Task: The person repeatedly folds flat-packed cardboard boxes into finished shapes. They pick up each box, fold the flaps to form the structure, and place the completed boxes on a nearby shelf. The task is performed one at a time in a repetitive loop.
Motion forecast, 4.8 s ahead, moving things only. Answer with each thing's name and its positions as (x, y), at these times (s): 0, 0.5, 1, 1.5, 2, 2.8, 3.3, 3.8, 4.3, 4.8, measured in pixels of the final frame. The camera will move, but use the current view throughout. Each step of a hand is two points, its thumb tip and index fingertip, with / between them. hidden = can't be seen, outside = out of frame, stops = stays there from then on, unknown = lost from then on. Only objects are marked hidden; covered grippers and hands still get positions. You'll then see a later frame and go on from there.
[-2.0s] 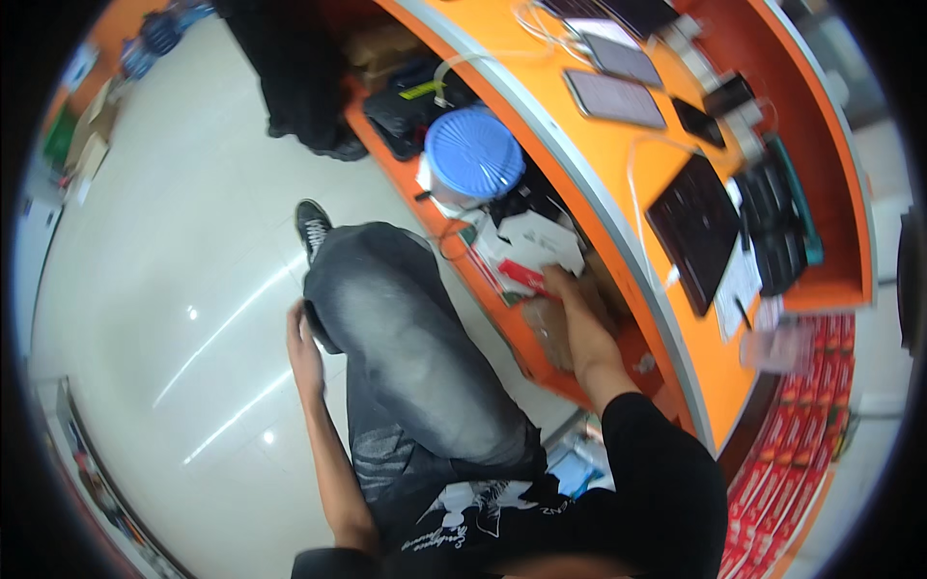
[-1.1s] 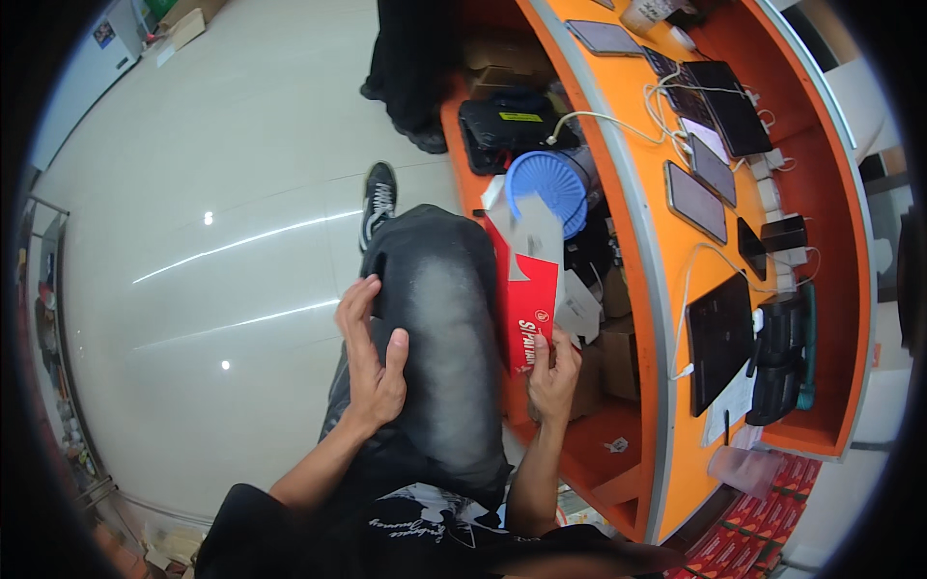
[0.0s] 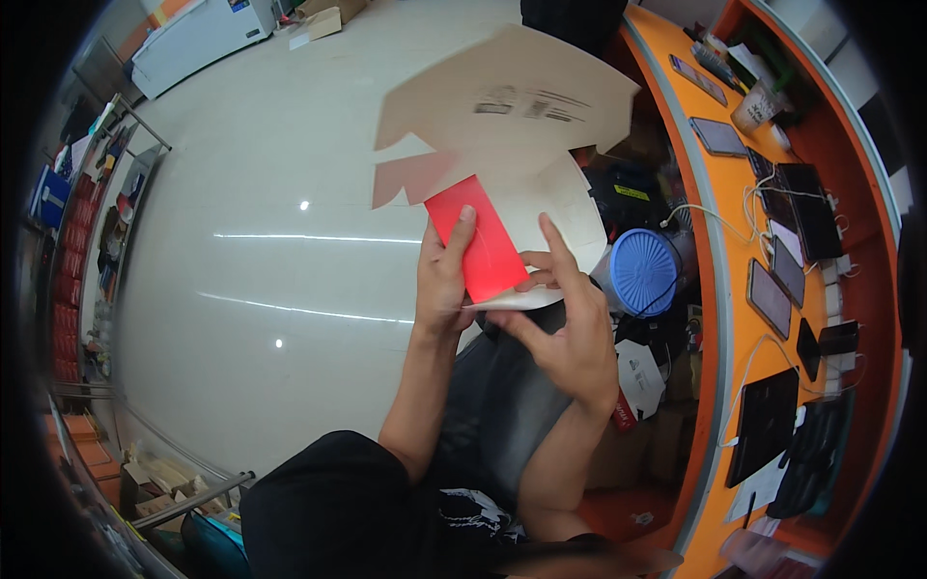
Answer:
red and white cardboard food box: (500, 188) (540, 222) (513, 179) (511, 175) (539, 185) (535, 179) (538, 186) (558, 204) (572, 210) (579, 207)
left hand: (463, 209)/(471, 194) (515, 227)/(502, 186) (495, 215)/(479, 195) (510, 222)/(482, 193) (519, 238)/(496, 197) (495, 233)/(501, 220) (513, 242)/(505, 212) (572, 270)/(504, 192) (581, 280)/(519, 186) (578, 273)/(509, 189)
right hand: (498, 309)/(530, 234) (533, 276)/(531, 273) (549, 270)/(568, 258) (563, 257)/(570, 232) (541, 275)/(545, 251) (531, 260)/(540, 231) (532, 270)/(535, 235) (485, 250)/(530, 229) (580, 239)/(586, 218) (562, 260)/(572, 244)

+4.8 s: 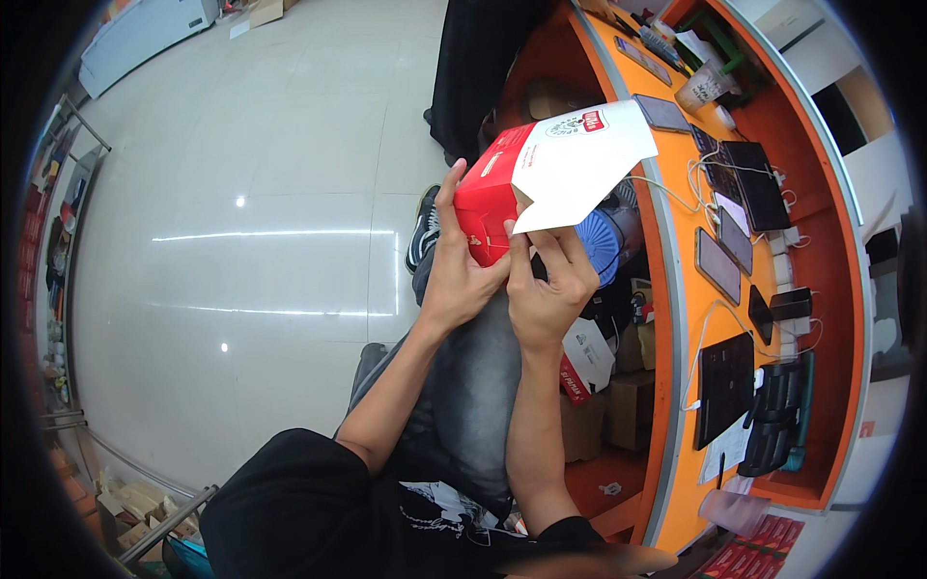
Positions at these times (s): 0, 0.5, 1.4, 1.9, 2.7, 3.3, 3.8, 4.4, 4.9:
red and white cardboard food box: (529, 177) (530, 181) (514, 199) (508, 275) (481, 326) (481, 350) (484, 355) (510, 398) (514, 418)
left hand: (529, 243)/(456, 160) (516, 239)/(455, 159) (435, 261)/(445, 181) (291, 192)/(392, 171) (369, 212)/(397, 228) (371, 244)/(408, 250) (389, 236)/(416, 230) (436, 313)/(470, 306) (457, 375)/(480, 345)
right hand: (513, 230)/(523, 214) (506, 233)/(515, 209) (638, 238)/(694, 203) (612, 255)/(623, 243) (627, 350)/(592, 290) (557, 331)/(551, 293) (550, 333)/(537, 308) (549, 360)/(537, 323) (529, 415)/(517, 371)

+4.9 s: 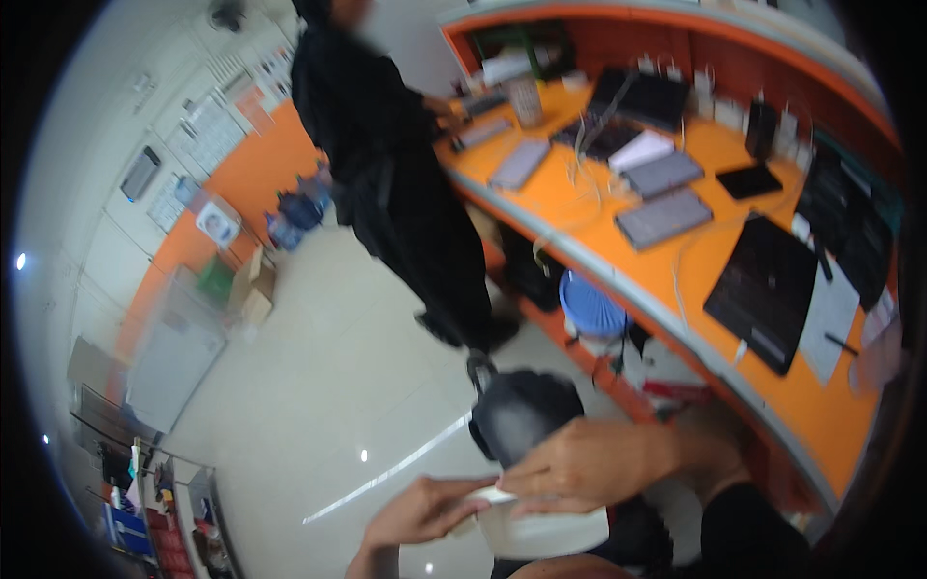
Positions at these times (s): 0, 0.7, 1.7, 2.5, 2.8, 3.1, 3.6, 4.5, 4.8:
red and white cardboard food box: (539, 514) (525, 493) (516, 479) (515, 503) (514, 510) (511, 523) (523, 524) (487, 506) (476, 474)
left hand: (484, 508)/(495, 480) (485, 480)/(487, 457) (452, 538)/(477, 489) (520, 488)/(524, 441) (518, 493)/(507, 454) (514, 500)/(499, 462) (525, 493)/(519, 453) (487, 515)/(474, 480) (453, 489)/(442, 473)
right hand: (523, 513)/(505, 488) (538, 461)/(519, 447) (590, 502)/(567, 467) (549, 508)/(530, 452) (533, 505)/(518, 453) (525, 514)/(517, 458) (548, 479)/(544, 438) (518, 508)/(486, 458) (536, 466)/(528, 401)

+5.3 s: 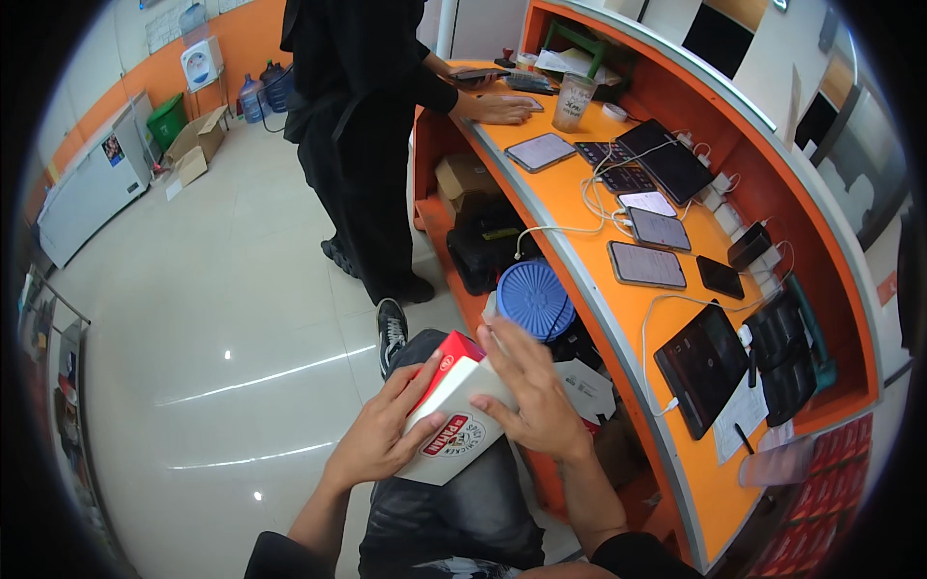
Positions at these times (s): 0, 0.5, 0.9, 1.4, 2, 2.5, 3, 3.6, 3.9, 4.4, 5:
red and white cardboard food box: (453, 413) (475, 399) (486, 406) (479, 408) (463, 423) (430, 482) (397, 507) (384, 478) (390, 473) (393, 464) (394, 463)
left hand: (445, 427)/(436, 357) (479, 446)/(470, 383) (489, 454)/(458, 378) (475, 450)/(465, 387) (439, 449)/(415, 388) (399, 459)/(386, 393) (368, 455)/(364, 415) (351, 421)/(363, 415) (355, 411)/(365, 411) (372, 399)/(384, 405) (369, 402)/(382, 406)
right hand: (472, 405)/(484, 335) (487, 410)/(521, 341) (531, 442)/(537, 346) (501, 421)/(513, 350) (445, 410)/(479, 341) (418, 440)/(420, 391) (405, 473)/(393, 435) (391, 441)/(381, 423) (396, 423)/(383, 412) (726, 362)/(725, 350) (747, 388)/(742, 380)

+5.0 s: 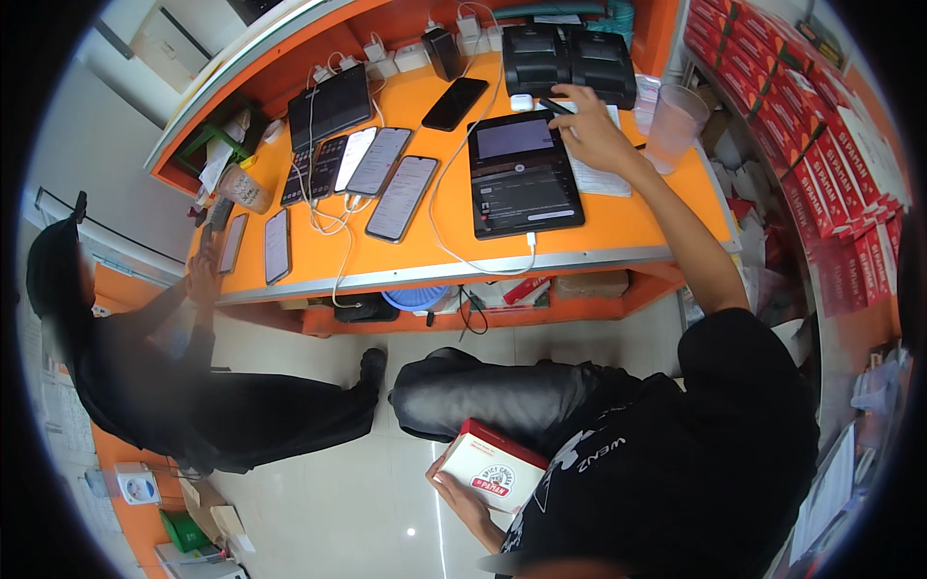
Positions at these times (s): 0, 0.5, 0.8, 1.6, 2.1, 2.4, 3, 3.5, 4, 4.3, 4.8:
red and white cardboard food box: (492, 469) (438, 436) (466, 437) (448, 400) (406, 421) (409, 414) (423, 393) (435, 346) hidden hidden hidden
left hand: (435, 473)/(445, 460) (394, 472)/(391, 443) (410, 452)/(412, 420) (393, 422)/(401, 394) (381, 460)/(368, 424) (394, 463)/(378, 424) (402, 452)/(371, 429) (385, 402)/(384, 357) (351, 349)/(320, 329) (393, 351)/(378, 347) (406, 355)/(387, 357)
right hand: (567, 129)/(558, 129) (478, 303)/(458, 273) (464, 403)/(431, 372) (426, 378)/(413, 360) (412, 406)/(385, 378) (429, 407)/(395, 351) (433, 395)/(407, 304) (521, 391)/(510, 286) unknown

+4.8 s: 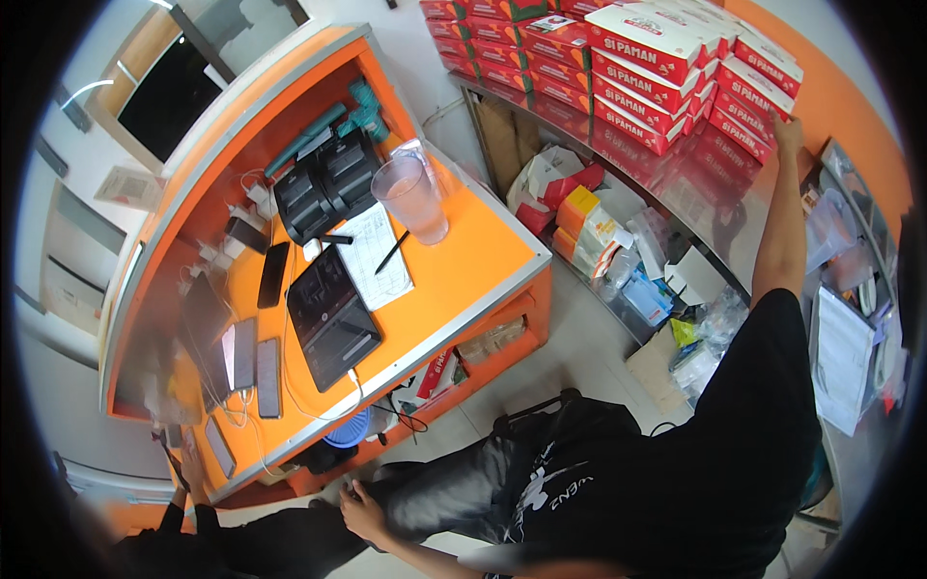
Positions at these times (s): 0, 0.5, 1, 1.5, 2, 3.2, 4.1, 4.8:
red and white cardboard food box: (426, 379) (426, 379) (426, 386) (451, 379) hidden (370, 559) (375, 544) (363, 551)
left hand: (354, 481)/(346, 487) (365, 484)/(354, 489) (401, 513)/(387, 505) (397, 507)/(386, 496) (386, 489)/(376, 481) (401, 576)/(397, 561) (400, 558)/(391, 555) outside
right hand: (768, 107)/(786, 112) (659, 115)/(663, 93) (445, 378)/(442, 374) (439, 360)/(437, 357) (442, 369)/(438, 366) (450, 562)/(425, 575) (431, 552)/(415, 540) (414, 522)/(418, 523)

